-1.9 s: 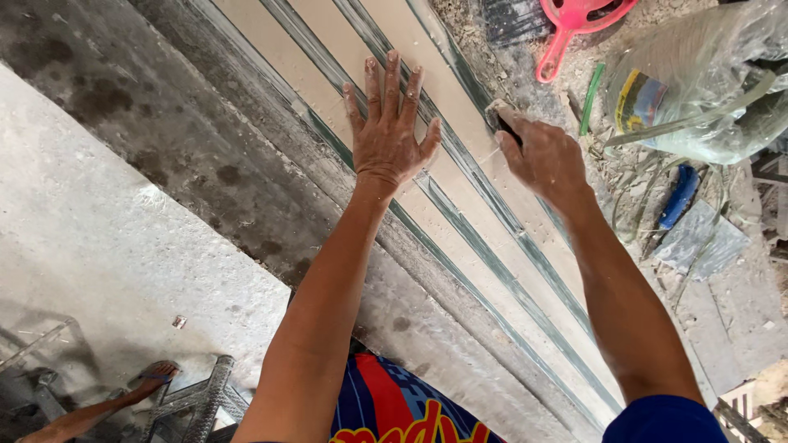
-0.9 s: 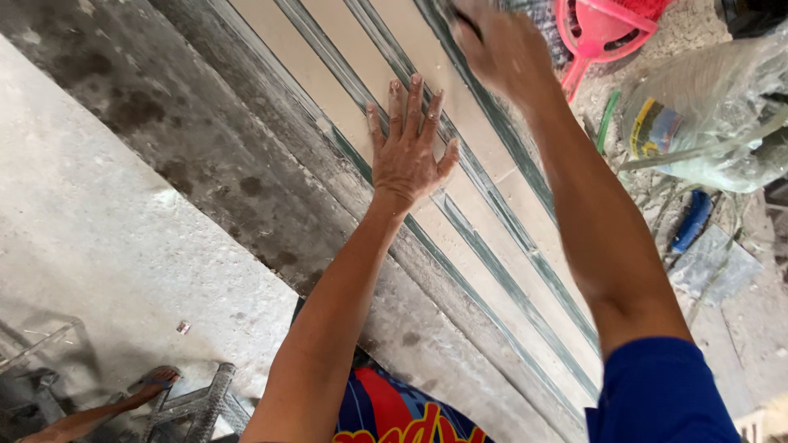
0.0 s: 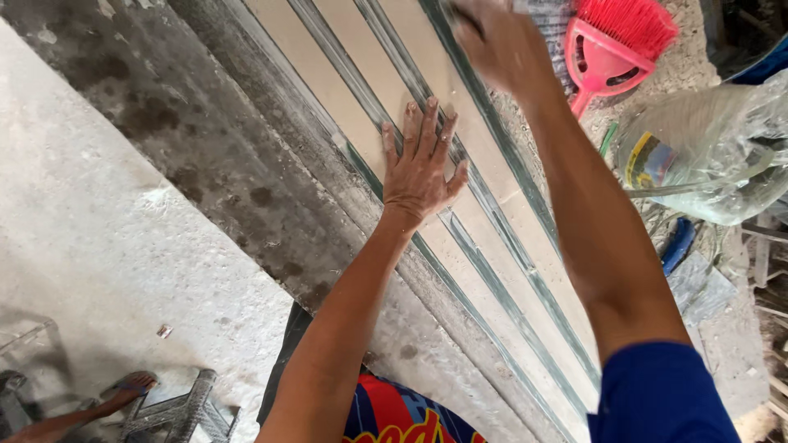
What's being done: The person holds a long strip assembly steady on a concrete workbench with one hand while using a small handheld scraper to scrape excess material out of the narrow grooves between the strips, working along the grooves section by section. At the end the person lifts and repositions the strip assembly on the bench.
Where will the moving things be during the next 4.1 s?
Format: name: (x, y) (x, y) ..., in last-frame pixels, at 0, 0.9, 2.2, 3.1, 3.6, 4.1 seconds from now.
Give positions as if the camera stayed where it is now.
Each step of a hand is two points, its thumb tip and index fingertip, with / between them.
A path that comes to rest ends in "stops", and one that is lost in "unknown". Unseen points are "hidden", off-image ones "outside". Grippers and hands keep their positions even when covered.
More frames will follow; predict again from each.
small metal scraper with red handle: (501, 127) (551, 195) (572, 283) (534, 291) (485, 207) hidden
left hand: (462, 163)/(450, 110) (462, 163)/(451, 113) (463, 182)/(452, 136) (464, 185)/(446, 144) (449, 185)/(435, 140) (433, 162)/(411, 124)

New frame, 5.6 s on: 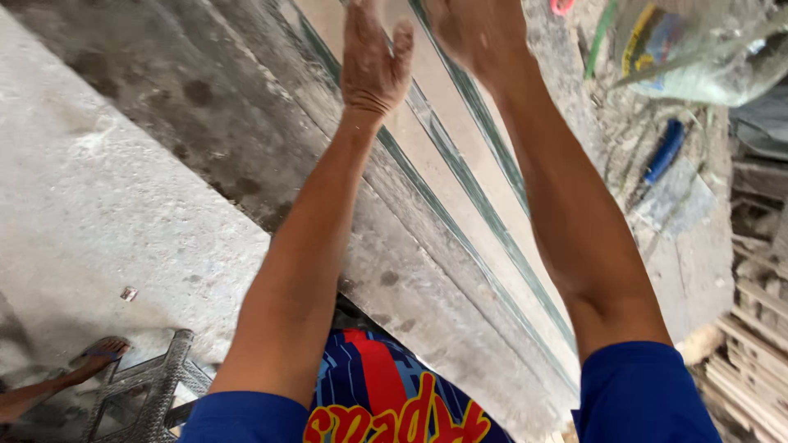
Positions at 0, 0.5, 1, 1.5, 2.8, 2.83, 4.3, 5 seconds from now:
small metal scraper with red handle: hidden (523, 205) (514, 133) (520, 204) (470, 163) (467, 156) (384, 23) (401, 69)
right hand: outside (516, 220)/(524, 196) (506, 145)/(516, 119) (514, 218)/(521, 196) (465, 183)/(472, 155) (461, 176)/(468, 148) (383, 45)/(388, 13) (399, 98)/(405, 68)

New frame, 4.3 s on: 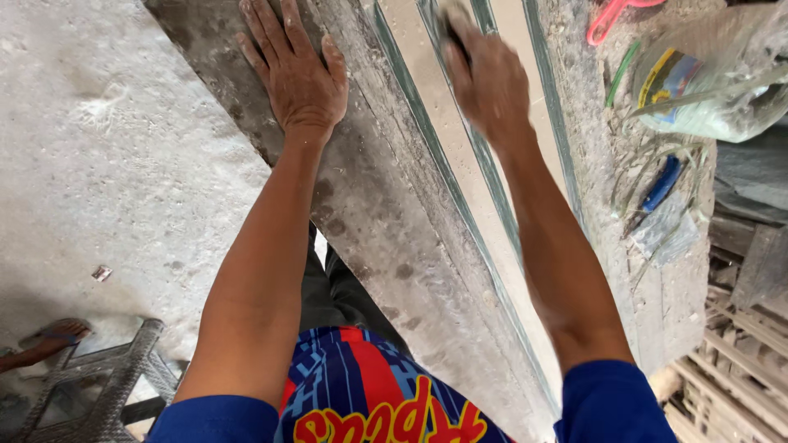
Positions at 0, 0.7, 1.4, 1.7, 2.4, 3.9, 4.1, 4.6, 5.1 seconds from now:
small metal scraper with red handle: (452, 27) (456, 71) (384, 125) (296, 337) (257, 366) (278, 292) (239, 224) (254, 115) (365, 133)
left hand: (324, 32)/outside (326, 47)/(283, 7) (288, 60)/(240, 22) (288, 80)/(219, 26) (249, 201)/(245, 130) outside outside outside outside
right hand: (448, 45)/(456, 19) (450, 97)/(458, 71) (369, 146)/(396, 114) (277, 346)/(310, 340) (243, 364)/(264, 347) (249, 288)/(290, 288) (224, 212)/(278, 216) (231, 122)/(268, 114) (353, 148)/(363, 126)

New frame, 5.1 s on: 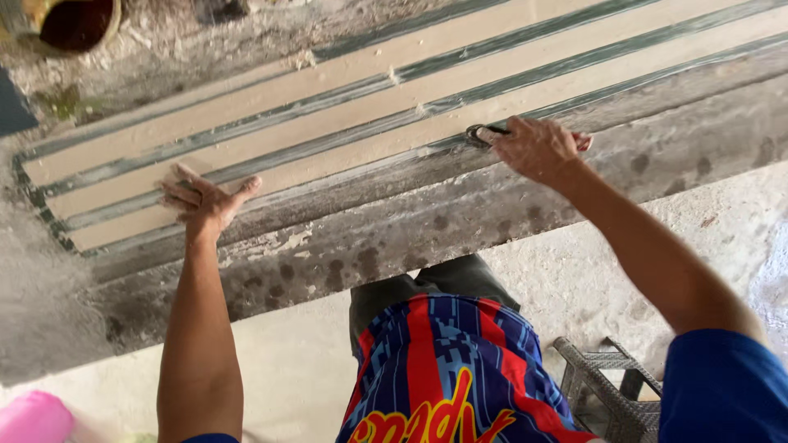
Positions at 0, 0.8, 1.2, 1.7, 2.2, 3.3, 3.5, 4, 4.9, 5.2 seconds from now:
small metal scraper with red handle: (491, 134) (483, 128) (422, 135) (423, 135) (404, 135) (382, 143) (406, 137) (347, 151) (373, 141) (348, 147)
left hand: (261, 196)/(188, 178) (259, 169)/(173, 157) (258, 168)/(175, 156) (319, 140)/(275, 119) (317, 141)/(274, 116) (310, 135)/(272, 112) (310, 137)/(274, 114) (309, 137)/(275, 113) (241, 146)/(202, 146) (224, 147)/(198, 152)
right hand: (500, 148)/(484, 133) (483, 142)/(484, 130) (433, 154)/(417, 136) (434, 152)/(415, 136) (409, 150)/(409, 139) (392, 158)/(375, 145) (419, 151)/(402, 138) (370, 162)/(345, 150) (390, 153)/(365, 142) (363, 160)/(343, 146)

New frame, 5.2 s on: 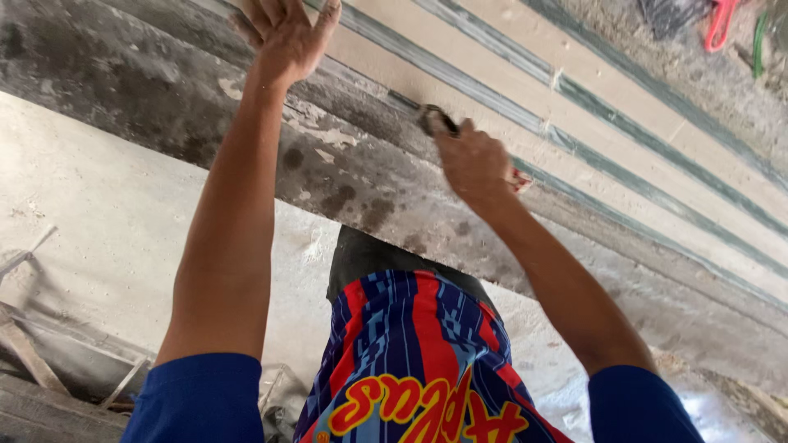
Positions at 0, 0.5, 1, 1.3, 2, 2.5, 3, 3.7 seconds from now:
small metal scraper with red handle: (440, 122) (467, 140) (487, 150) (390, 92) (400, 107) (402, 108) (416, 119) (357, 81)
right hand: (442, 145)/(434, 116) (462, 157)/(455, 131) (476, 165)/(477, 137) (389, 113)/(387, 87) (409, 134)/(395, 102) (406, 134)/(388, 95) (419, 142)/(404, 108) (368, 110)/(352, 76)

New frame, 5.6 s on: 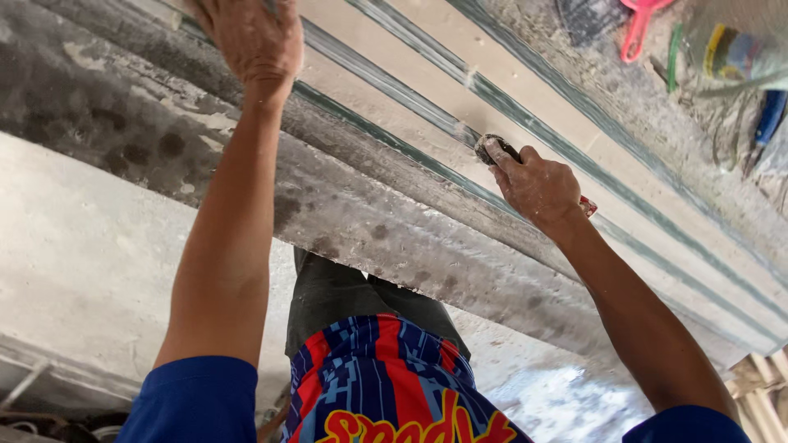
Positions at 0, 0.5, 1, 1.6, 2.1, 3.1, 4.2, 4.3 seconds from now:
small metal scraper with red handle: (500, 151) (421, 80) (504, 137) (390, 58) hidden hidden hidden outside
right hand: (492, 172)/(490, 147) (418, 109)/(411, 73) (493, 150)/(488, 119) (389, 86)/(379, 53) outside unknown

